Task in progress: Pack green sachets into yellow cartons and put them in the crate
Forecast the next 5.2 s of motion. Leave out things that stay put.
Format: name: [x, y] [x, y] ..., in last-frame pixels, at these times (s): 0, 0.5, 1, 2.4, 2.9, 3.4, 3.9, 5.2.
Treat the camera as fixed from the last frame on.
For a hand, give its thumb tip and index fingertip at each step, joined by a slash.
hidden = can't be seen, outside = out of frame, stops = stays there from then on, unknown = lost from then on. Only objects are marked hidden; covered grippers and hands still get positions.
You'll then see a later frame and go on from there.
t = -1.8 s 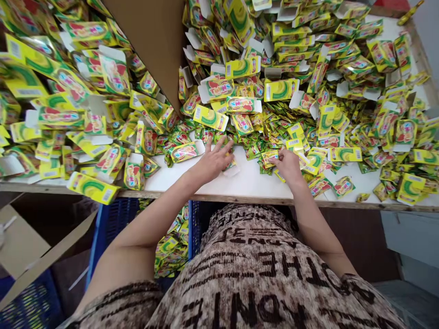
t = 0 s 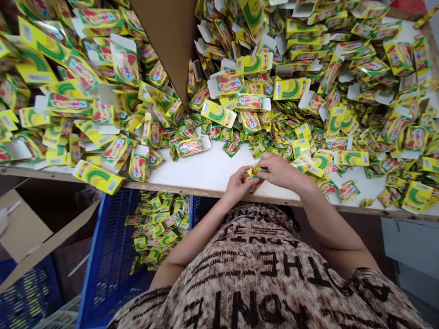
yellow carton: [252, 182] [251, 183] [247, 183] [246, 183] [242, 181] hidden hidden hidden
bunch of green sachets: hidden hidden hidden hidden hidden [289, 138] [290, 162] [264, 173]
left hand: [260, 180]/[256, 173] [259, 183]/[256, 178] [246, 172]/[246, 166] [248, 183]/[250, 170] [242, 175]/[242, 165] [186, 221]/[187, 218] [276, 167]/[271, 161] [262, 179]/[258, 175]
right hand: [260, 173]/[258, 175] [258, 173]/[253, 175] [254, 172]/[248, 168] [253, 180]/[251, 177] [273, 140]/[276, 131] [284, 141]/[287, 139] [289, 164]/[292, 162] [261, 178]/[264, 178]

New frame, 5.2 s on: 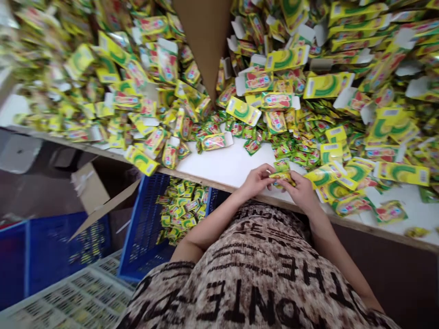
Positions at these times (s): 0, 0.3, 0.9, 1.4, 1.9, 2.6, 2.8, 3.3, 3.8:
yellow carton: [215, 141] [215, 140] [275, 172] [275, 180] [272, 186] stops
bunch of green sachets: [281, 175] [277, 185] [294, 162] [280, 169] hidden hidden hidden hidden hidden
left hand: [278, 181]/[274, 177] [232, 154]/[233, 139] [274, 182]/[275, 165] [281, 185]/[273, 178] [279, 188]/[275, 181] [273, 186]/[275, 179] [275, 181]/[274, 174] [276, 176]/[276, 172] [274, 183]/[278, 177]
right hand: [277, 180]/[281, 181] [273, 185]/[279, 189] [291, 164]/[294, 160] [282, 175]/[279, 173] [270, 186]/[270, 181] [281, 186]/[279, 182] [281, 179]/[278, 176] [279, 177]/[278, 173] [279, 182]/[277, 179]

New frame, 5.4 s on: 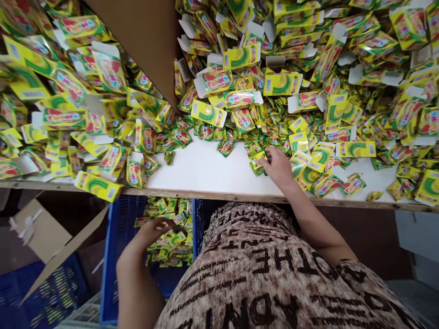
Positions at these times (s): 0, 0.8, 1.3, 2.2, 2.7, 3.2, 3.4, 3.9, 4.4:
yellow carton: [299, 163] [299, 163] [299, 163] [307, 162] [295, 161] [272, 184] [270, 185] [258, 187] [261, 187]
bunch of green sachets: [260, 162] [278, 168] [258, 171] [274, 193] [297, 174] [274, 170] [269, 172] hidden hidden
left hand: [181, 224]/[176, 222] [261, 172]/[255, 165] [258, 182]/[258, 173] [282, 175]/[286, 162] [274, 168]/[275, 164] [264, 178]/[264, 178] [267, 186]/[263, 183] [260, 186]/[261, 180] [251, 174]/[252, 169]
right hand: [261, 159]/[263, 152] [277, 175]/[276, 169] [255, 174]/[260, 172] [276, 195]/[269, 192] [293, 174]/[294, 168] [274, 172]/[268, 169] [272, 175]/[267, 171] [266, 176]/[265, 174] [259, 173]/[254, 170]

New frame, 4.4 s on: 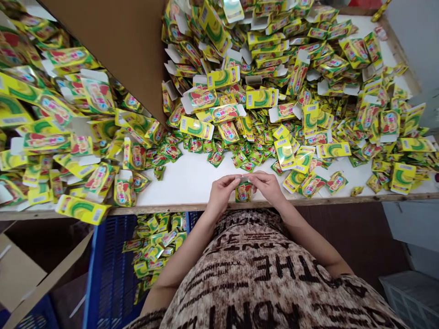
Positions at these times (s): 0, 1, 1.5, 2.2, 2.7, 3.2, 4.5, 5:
yellow carton: [244, 189] [243, 191] [233, 187] hidden hidden hidden hidden hidden
yellow carton: [228, 131] [228, 131] [228, 131] [228, 131] [228, 131] [228, 131] [228, 131] [217, 145]
bunch of green sachets: hidden hidden hidden [268, 149] [271, 152] [262, 162] [260, 170] [261, 169]
left hand: [241, 180]/[242, 175] [244, 186]/[245, 180] [235, 184]/[232, 172] [194, 223]/[194, 224] [260, 161]/[258, 158] [255, 166]/[252, 162] [243, 160]/[244, 159] [226, 149]/[221, 144]
right hand: [248, 178]/[244, 176] [246, 184]/[245, 181] [264, 145]/[262, 133] [264, 154]/[263, 148] [268, 155]/[272, 149] [262, 163]/[265, 162] [258, 169]/[262, 172] [259, 169]/[260, 169]

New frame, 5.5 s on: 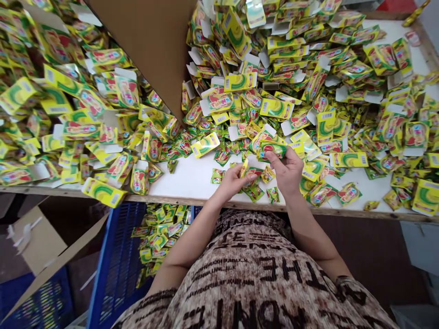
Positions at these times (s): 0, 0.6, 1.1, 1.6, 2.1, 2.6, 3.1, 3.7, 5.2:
yellow carton: [252, 170] [251, 186] [252, 190] [249, 189] [248, 188] [246, 190] [246, 195] [248, 197] [219, 197]
bunch of green sachets: [273, 151] [262, 168] [258, 177] hidden hidden hidden hidden hidden hidden
left hand: [257, 174]/[255, 168] [253, 177]/[250, 185] [258, 188]/[254, 186] [257, 192]/[252, 185] [255, 192]/[253, 183] [246, 192]/[250, 181] [246, 182]/[247, 180] [249, 184]/[246, 183] [221, 194]/[219, 183]
right hand: [267, 154]/[269, 154] [261, 168]/[267, 174] [261, 182]/[258, 183] [247, 190]/[249, 186] [263, 174]/[261, 172] [252, 190]/[249, 190] [251, 179]/[246, 181] [250, 186]/[250, 181] [270, 197]/[273, 192]

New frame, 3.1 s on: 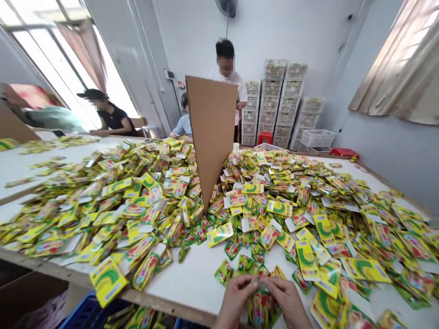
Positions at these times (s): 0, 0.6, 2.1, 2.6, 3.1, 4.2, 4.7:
yellow carton: [259, 305] [261, 308] [229, 302] hidden hidden hidden hidden
yellow carton: [220, 234] [220, 234] [220, 234] [220, 234] [220, 234] [220, 234] [230, 240]
bunch of green sachets: hidden hidden [292, 314] [293, 295] [286, 308] [293, 276] [279, 274]
left hand: [258, 282]/[259, 281] [262, 286]/[258, 286] [233, 297]/[230, 281] outside [288, 322]/[283, 310] [241, 257]/[239, 248] [232, 246]/[228, 241]
right hand: [263, 280]/[257, 283] [263, 289]/[262, 283] [288, 318]/[291, 310] [289, 291]/[296, 291] [281, 315]/[285, 314] [292, 286]/[282, 270] [278, 281]/[278, 269]

